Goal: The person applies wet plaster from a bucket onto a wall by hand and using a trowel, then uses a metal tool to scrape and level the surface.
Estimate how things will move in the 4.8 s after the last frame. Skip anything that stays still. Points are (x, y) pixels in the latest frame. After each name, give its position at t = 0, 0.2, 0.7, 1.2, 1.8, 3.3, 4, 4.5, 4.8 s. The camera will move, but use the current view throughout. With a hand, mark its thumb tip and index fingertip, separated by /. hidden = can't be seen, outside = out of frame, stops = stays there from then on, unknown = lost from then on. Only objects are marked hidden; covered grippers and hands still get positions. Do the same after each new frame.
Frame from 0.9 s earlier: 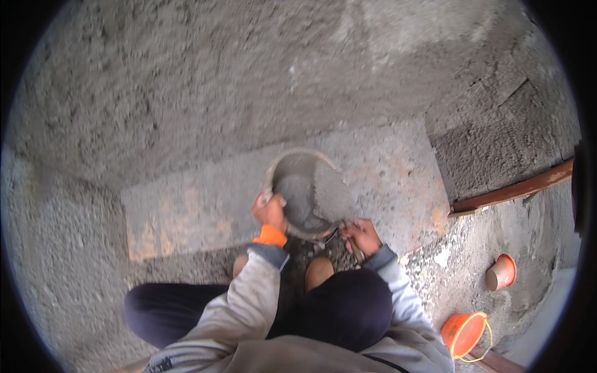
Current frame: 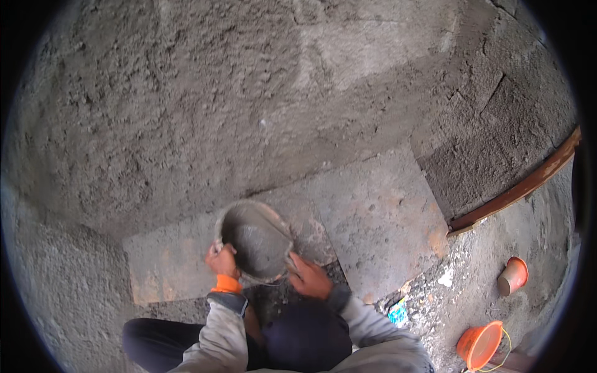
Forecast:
plaster-coated bucket: (255, 242) (280, 246) (299, 234) (245, 242) (267, 242) (265, 235) (325, 238) (271, 232) (265, 239)
wooden-handled metal trowel: (283, 254) (295, 249) (305, 252) (482, 199) (285, 250) (396, 79) (317, 257) (474, 172) (551, 120)
left hand: (232, 246)/(229, 242) (267, 246)/(265, 241) (269, 241)/(266, 233) (221, 253)/(217, 248) (245, 243)/(242, 234) (240, 242)/(238, 240) (311, 241)/(305, 237) (243, 238)/(238, 236) (239, 244)/(236, 244)
right hand: (292, 268)/(294, 250) (304, 273)/(308, 267) (330, 278)/(312, 267) (452, 194)/(465, 190) (302, 269)/(301, 257) (395, 105)/(398, 86) (331, 271)/(321, 264) (461, 211)/(460, 176) (513, 81)/(528, 94)

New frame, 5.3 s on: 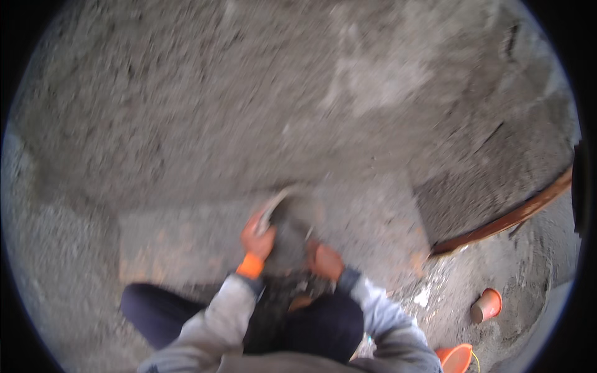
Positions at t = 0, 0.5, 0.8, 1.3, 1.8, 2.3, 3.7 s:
plaster-coated bucket: (287, 224) (313, 206) (306, 190) (242, 228) (249, 229) (309, 209) (292, 207)
wooden-handled metal trowel: (303, 235) (323, 235) (303, 221) (518, 191) (424, 119) (320, 217) (380, 197)
left hand: (267, 228)/(259, 212) (287, 223)/(281, 222) (281, 205)/(278, 196) (222, 231)/(220, 229) (233, 226)/(227, 224) (283, 208)/(275, 209) (267, 205)/(262, 202)
right hand: (307, 260)/(307, 247) (336, 247)/(323, 240) (330, 234)/(300, 224) (492, 207)/(504, 188) (421, 150)/(424, 126) (328, 252)/(328, 235) (406, 234)/(383, 211)

